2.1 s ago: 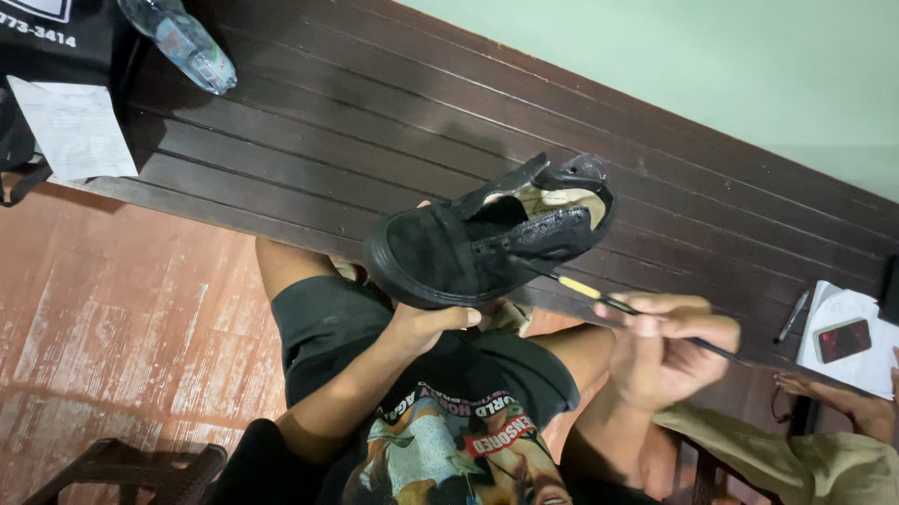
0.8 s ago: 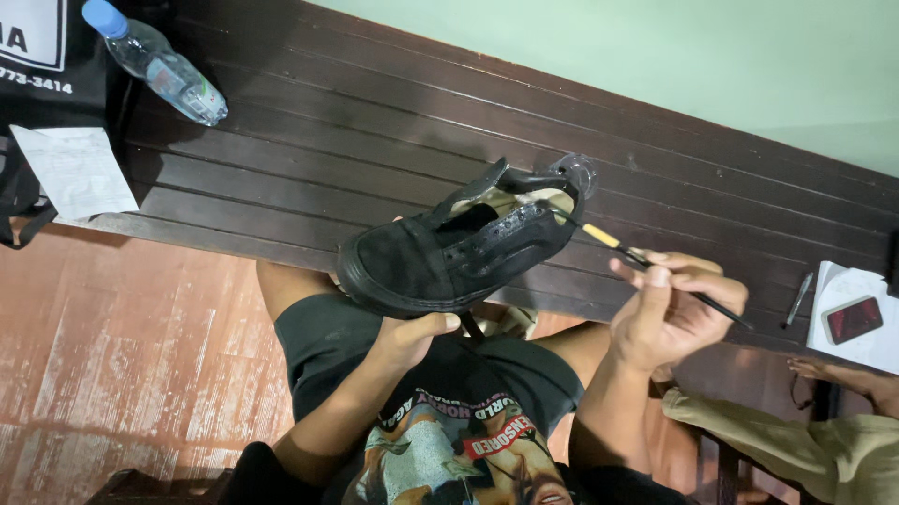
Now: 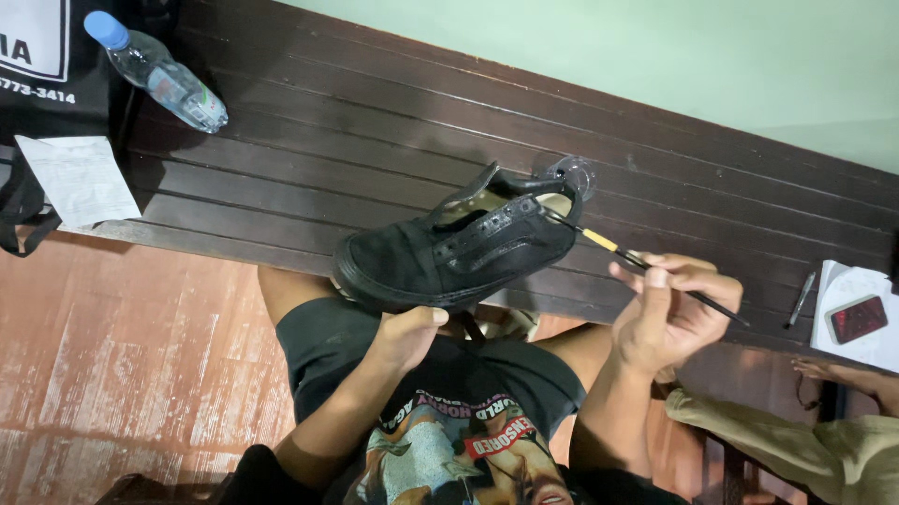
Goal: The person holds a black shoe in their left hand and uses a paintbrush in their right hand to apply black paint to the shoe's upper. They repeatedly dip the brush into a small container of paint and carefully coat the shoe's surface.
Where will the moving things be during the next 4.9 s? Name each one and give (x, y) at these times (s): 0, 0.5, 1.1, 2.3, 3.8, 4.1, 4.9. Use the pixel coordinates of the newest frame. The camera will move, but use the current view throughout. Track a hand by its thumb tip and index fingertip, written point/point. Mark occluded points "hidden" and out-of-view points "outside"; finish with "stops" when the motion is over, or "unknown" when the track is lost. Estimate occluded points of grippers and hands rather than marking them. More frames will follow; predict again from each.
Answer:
black paintbrush with yellow band: (639, 262) (642, 260) (656, 270) (629, 277) (639, 271) (644, 272) (639, 266)
left hand: (443, 315)/(449, 268) (442, 317)/(451, 270) (445, 315)/(455, 282) (450, 323)/(455, 272) (466, 326)/(456, 285) (461, 324)/(458, 277) (446, 319)/(447, 269)
right hand: (659, 271)/(682, 283) (660, 269)/(678, 286) (675, 276)/(694, 289) (645, 280)/(661, 307) (653, 283)/(674, 295) stops

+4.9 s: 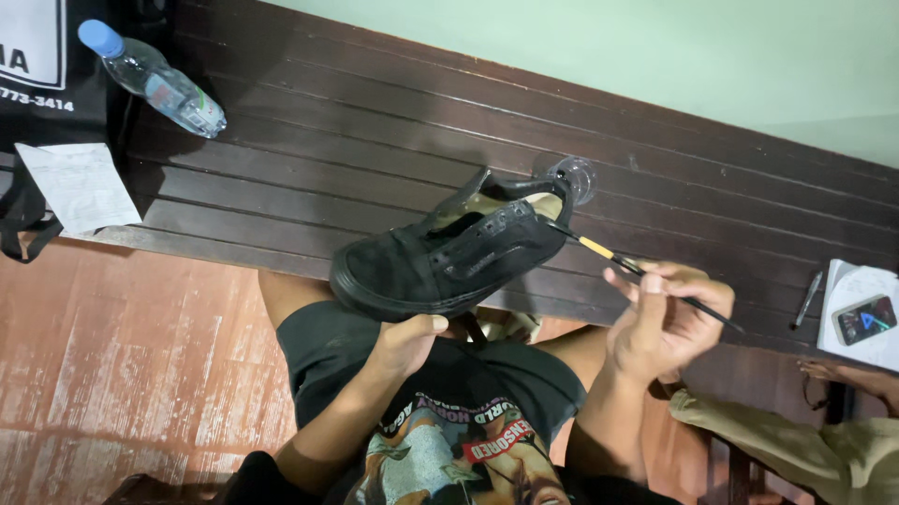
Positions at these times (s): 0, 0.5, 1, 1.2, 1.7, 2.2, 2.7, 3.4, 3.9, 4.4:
black sneaker: (449, 252) (448, 252) (453, 252) (456, 252) (476, 237) (479, 242) (475, 248) stops
black paintbrush with yellow band: (636, 271) (622, 272) (616, 277) (593, 286) (632, 285) (635, 269) (620, 270) (663, 273) (661, 262) (656, 258)
left hand: (443, 323)/(444, 272) (445, 324)/(445, 274) (453, 323)/(450, 272) (454, 322)/(449, 274) (477, 307)/(471, 263) (482, 313)/(472, 301) (480, 318)/(471, 314) (477, 319)/(458, 272) (472, 321)/(466, 292) (473, 316)/(438, 249)
right hand: (659, 271)/(671, 293) (643, 276)/(657, 298) (628, 280)/(645, 302) (608, 279)/(627, 305) (638, 285)/(657, 311) (655, 272)/(672, 283) (644, 270)/(663, 281) (679, 276)/(704, 291) (681, 258)/(697, 285) (679, 260)/(700, 274)

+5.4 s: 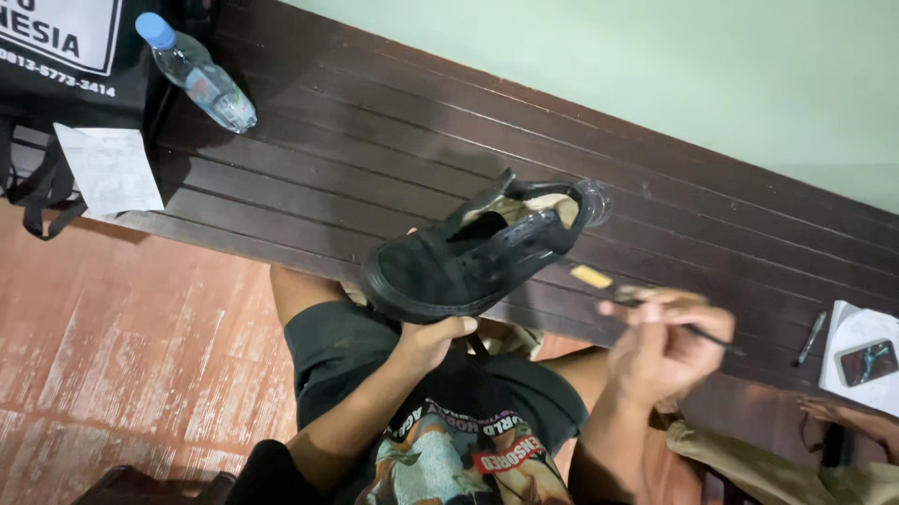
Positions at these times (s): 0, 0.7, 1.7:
black sneaker: (473, 254) (431, 242) (433, 240)
black paintbrush with yellow band: (636, 299) (624, 206) (609, 214)
left hand: (470, 319)/(469, 277) (434, 305)/(421, 243) (439, 306)/(422, 240)
right hand: (638, 293)/(656, 319) (634, 211)/(636, 211) (607, 219)/(609, 215)

